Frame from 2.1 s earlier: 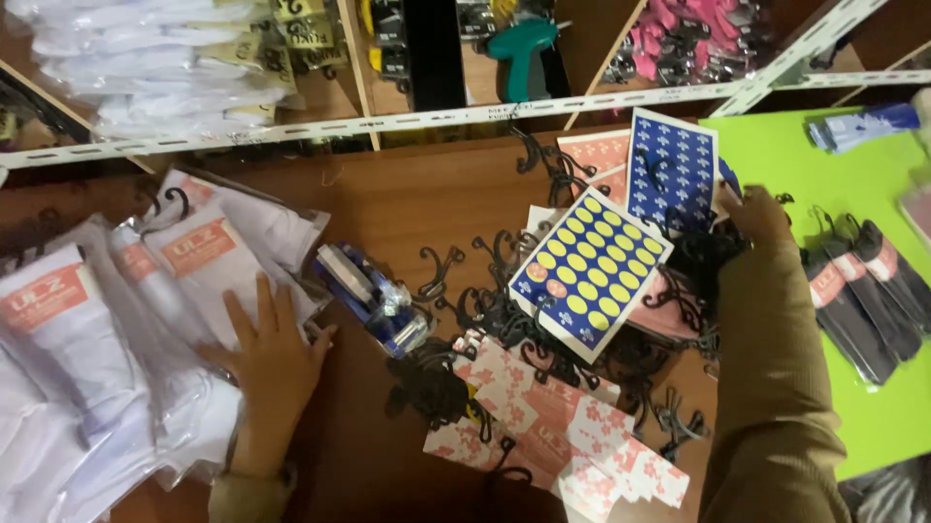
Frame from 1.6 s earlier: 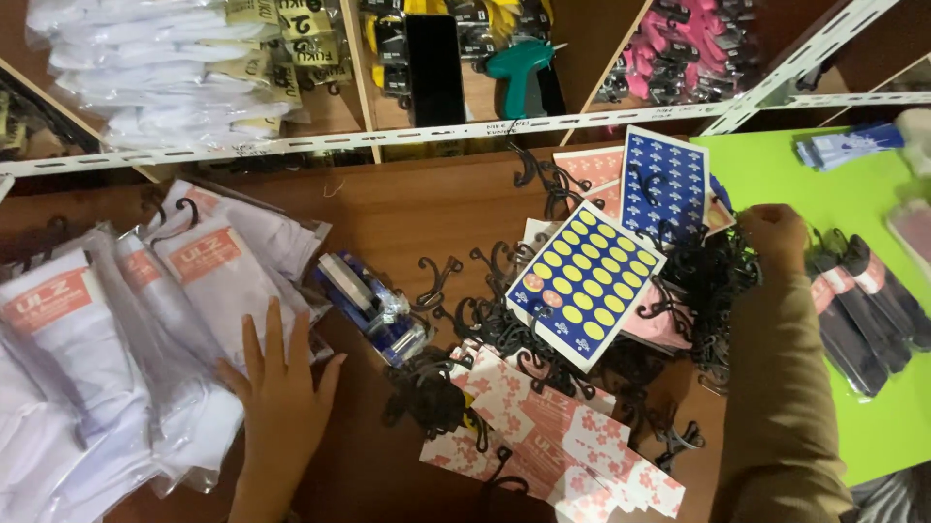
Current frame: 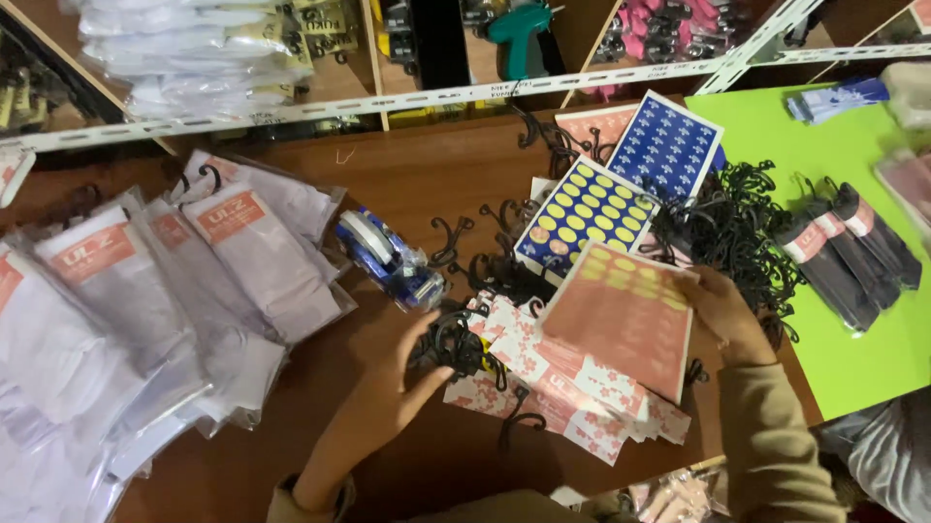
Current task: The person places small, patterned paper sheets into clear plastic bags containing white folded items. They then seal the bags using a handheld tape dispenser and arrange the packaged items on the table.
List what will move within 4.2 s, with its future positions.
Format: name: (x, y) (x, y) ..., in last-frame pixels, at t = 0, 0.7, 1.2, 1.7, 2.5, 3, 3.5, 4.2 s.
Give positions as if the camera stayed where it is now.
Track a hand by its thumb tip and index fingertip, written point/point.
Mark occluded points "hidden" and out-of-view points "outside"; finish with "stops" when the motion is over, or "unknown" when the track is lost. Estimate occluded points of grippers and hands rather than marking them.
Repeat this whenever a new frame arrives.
pink sticker sheet with three yellow rows: (620, 317) (569, 321) (664, 221) (677, 205) stops
full blue sticker sheet: (665, 150) (665, 150) (665, 150) (665, 150) (665, 150) (675, 117) (694, 145) (694, 145)
pink ULZ sticker sheet: (594, 131) (594, 131) (594, 131) (623, 113) (590, 127) (649, 118) (730, 145) (683, 291)
left hand: (447, 370)/(434, 311) (488, 362)/(477, 316) (464, 350)/(450, 309) (440, 328)/(432, 297) (445, 328)/(437, 297) (455, 344)/(452, 309) (461, 348)/(452, 299) (570, 263)/(569, 261)
right hand: (677, 269)/(675, 286) (616, 310)/(618, 266) (651, 141)/(652, 124) (555, 118)/(563, 114) (576, 116)/(573, 113) (676, 106)/(668, 105) (790, 119)/(782, 125) (749, 230)/(754, 212)

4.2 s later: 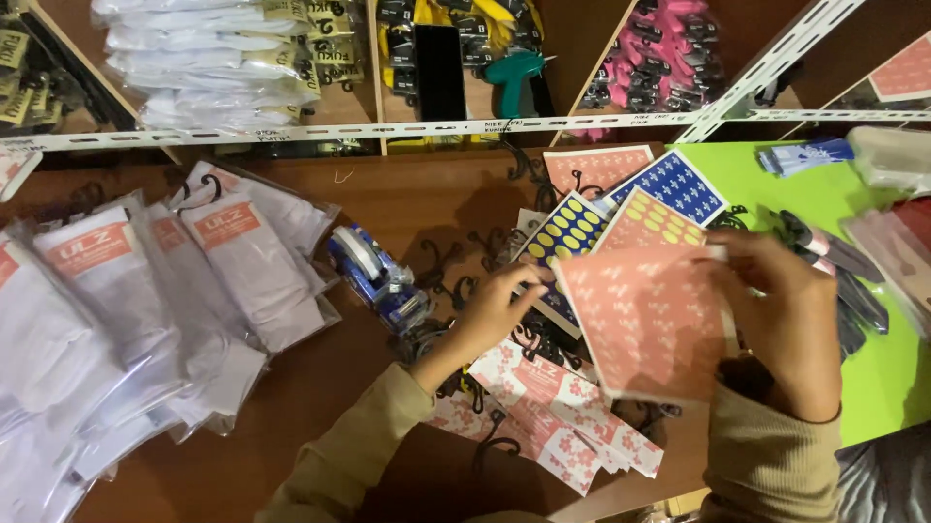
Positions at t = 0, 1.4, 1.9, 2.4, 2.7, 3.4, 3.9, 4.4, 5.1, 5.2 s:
pink ULZ sticker sheet: (647, 323) outside outside outside outside (401, 466) stops
bagged white socks: (41, 334) (41, 334) (41, 334) (41, 334) (41, 334) (8, 338) (176, 418) outside stops
bagged white socks: (124, 308) (124, 308) (124, 308) (124, 308) (124, 308) (124, 308) (124, 308) (93, 326) outside outside
left hand: (545, 292)/(544, 290) (267, 452)/(256, 451) (307, 482)/(273, 478) (273, 490)/(292, 485) (274, 519)/(291, 498) (38, 356)/outside (138, 481)/(177, 415) (127, 330)/(14, 325) (171, 485)/(198, 429) (137, 418)/(107, 398)
right hand: (704, 268)/(709, 252) (405, 462)/(400, 441) (352, 504)/(345, 486) (328, 520)/(312, 507) (362, 518)/(346, 459) (349, 361)/(325, 330) outside/(196, 464) (270, 449)/(264, 457) (239, 517)/(294, 451) (264, 500)/(255, 423)

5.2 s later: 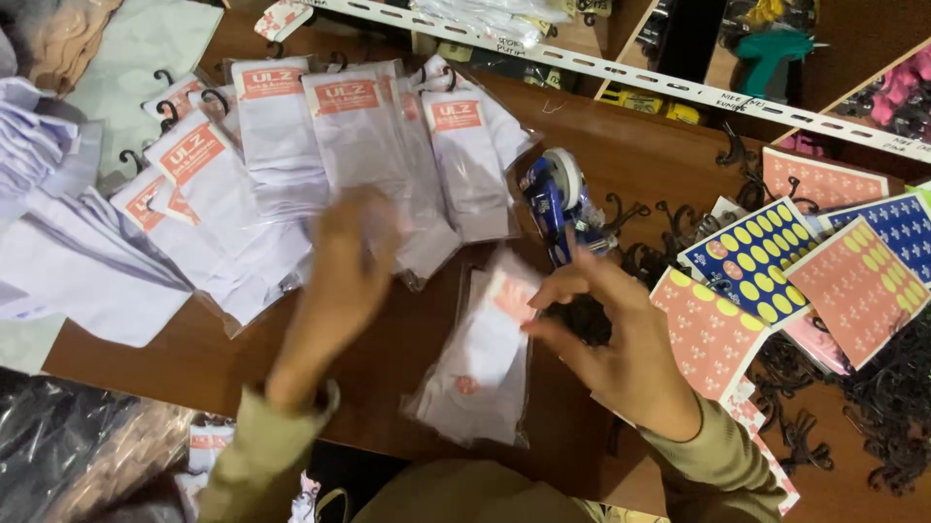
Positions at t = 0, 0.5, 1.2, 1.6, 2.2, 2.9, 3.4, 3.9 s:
bagged white socks: (498, 407) (498, 407) (498, 407) (498, 407) (518, 386) hidden hidden hidden
bagged white socks: (477, 349) (477, 349) (477, 349) (477, 349) (436, 353) hidden hidden hidden
bagged white socks: (361, 148) (396, 170) (458, 378) (458, 378) (452, 361) hidden hidden hidden
bagged white socks: (279, 135) (279, 135) (291, 139) (377, 182) (481, 379) (395, 400) (126, 503) hidden
left hand: (405, 234)/(387, 209) (406, 205)/(391, 169) (309, 153)/(236, 143) (366, 220)/(347, 189) (451, 367)/(419, 324) (395, 390)/(382, 340) (111, 493)/(139, 473) (234, 441)/(254, 432)
right hand: (522, 336)/(560, 260) (528, 304)/(628, 207) (530, 328)/(528, 320) (499, 318)/(490, 306) (525, 372)/(539, 347) (431, 434)/(428, 340) (646, 343)/(649, 306) (751, 370)/(795, 360)

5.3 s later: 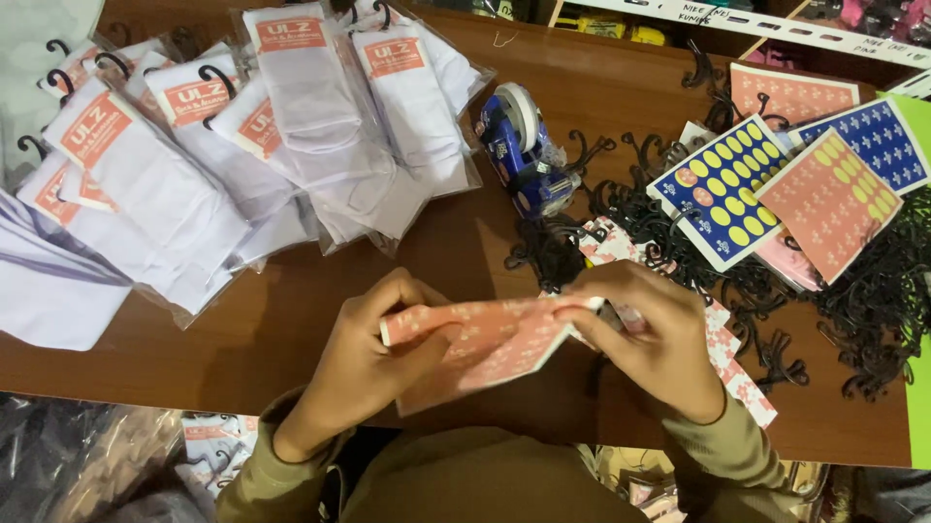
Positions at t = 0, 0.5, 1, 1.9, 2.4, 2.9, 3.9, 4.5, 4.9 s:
pink ULZ sticker sheet: (487, 346) (494, 353) (488, 398) (626, 276) stops
bagged white socks: (305, 84) (305, 84) (305, 84) (306, 103) (424, 222) (490, 346) stops
bagged white socks: (305, 167) (305, 167) (305, 167) (305, 167) (305, 167) (355, 205) (437, 294) (443, 335) (443, 335)
bagged white socks: hidden hidden hidden hidden (284, 133) (284, 133) (284, 133) (394, 222) (415, 275)
left hand: (452, 335)/(425, 329) (467, 332)/(448, 327) (498, 336)/(487, 318) (338, 168)/(277, 140) (442, 335)/(431, 252) (422, 259)/(392, 254) (408, 322)/(363, 282) (434, 301)/(429, 273) (436, 365)/(388, 300)
right hand: (569, 316)/(569, 302) (530, 331)/(537, 286) (524, 350)/(516, 333) (648, 199)/(640, 141) (435, 296)/(433, 258) (514, 263)/(580, 184) (494, 297)/(528, 199) (487, 283)/(539, 144) (462, 314)/(463, 241)

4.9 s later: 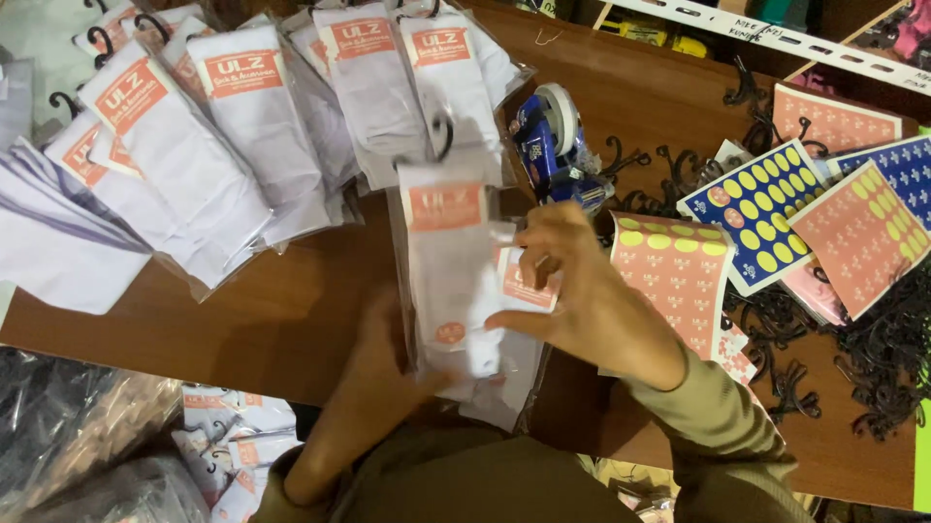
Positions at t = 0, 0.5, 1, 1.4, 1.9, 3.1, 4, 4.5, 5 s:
bagged white socks: (512, 356) (512, 356) (512, 356) (512, 356) (603, 333) (514, 265) (514, 265) (516, 301) hidden
bagged white socks: (448, 272) (426, 290) (426, 290) (426, 290) (426, 290) (426, 290) (426, 290) (420, 314) hidden
bagged white socks: (454, 99) (480, 104) (557, 83) (480, 280) (476, 285) (476, 285) (476, 285) (473, 298) (113, 445)
left hand: (457, 364)/(413, 293) (484, 136)/(435, 98) (536, 96)/(528, 58) (473, 295)/(429, 211) (476, 345)/(471, 281) (489, 378)/(480, 278) (484, 380)/(476, 276) (453, 322)/(404, 272) (119, 469)/(126, 484)
right hand: (493, 316)/(504, 243) (613, 254)/(609, 252) (612, 231)/(615, 188) (574, 312)/(599, 285) (594, 352)/(634, 335) (485, 329)/(479, 321) (484, 338)/(493, 274) (484, 340)/(508, 295) (425, 403)/(410, 307)

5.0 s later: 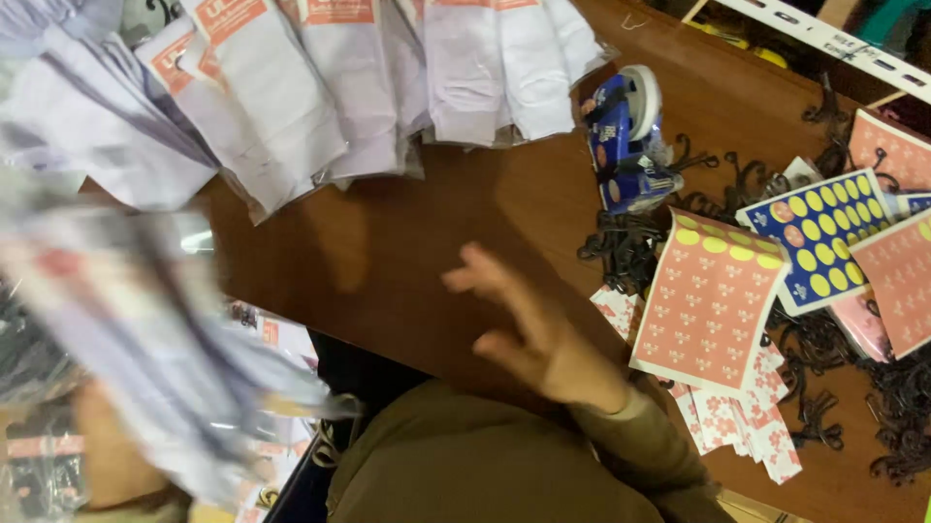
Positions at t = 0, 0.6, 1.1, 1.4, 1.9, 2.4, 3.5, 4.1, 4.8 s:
pink ULZ sticker sheet: (708, 302) (708, 302) (723, 290) (589, 318) (565, 275) (527, 323) (566, 310) stops
bagged white socks: (276, 80) (276, 80) (276, 80) (276, 80) (276, 80) (276, 80) (276, 80) (379, 104) (476, 259)
left hand: (148, 372)/(151, 389) (220, 352)/(223, 353) (555, 286)/(551, 199) (562, 242)/(568, 191) (523, 262)/(498, 260) (528, 287)/(518, 279) (386, 177)/(402, 152) (373, 149)/(369, 118) (375, 97)/(303, 68)
right hand: (484, 343)/(477, 252) (781, 291)/(809, 278) (792, 303)/(910, 278) (679, 286)/(697, 247) (639, 276)/(645, 261) (578, 283)/(592, 220) (591, 289)/(596, 277) (490, 210)/(487, 159) (561, 207)/(657, 128)

